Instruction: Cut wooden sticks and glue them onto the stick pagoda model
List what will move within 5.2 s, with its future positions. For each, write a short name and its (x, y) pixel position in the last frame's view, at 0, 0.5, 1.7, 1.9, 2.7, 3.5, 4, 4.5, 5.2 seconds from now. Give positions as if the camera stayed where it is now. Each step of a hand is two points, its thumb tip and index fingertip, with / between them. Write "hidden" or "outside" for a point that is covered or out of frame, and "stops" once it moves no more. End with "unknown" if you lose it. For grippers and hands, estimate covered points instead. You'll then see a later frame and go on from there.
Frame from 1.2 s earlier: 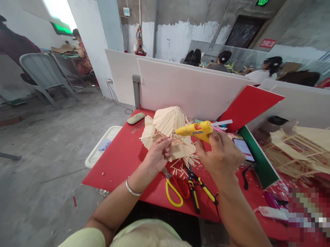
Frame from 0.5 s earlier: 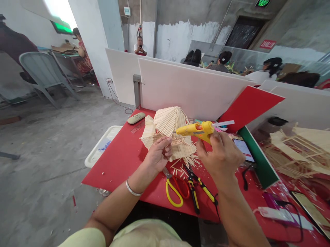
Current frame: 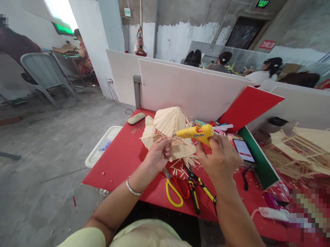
yellow hot glue gun: (201, 133) (205, 140) (202, 139) stops
right hand: (203, 142)/(209, 133) (201, 148)/(208, 147) (198, 146)/(205, 146) stops

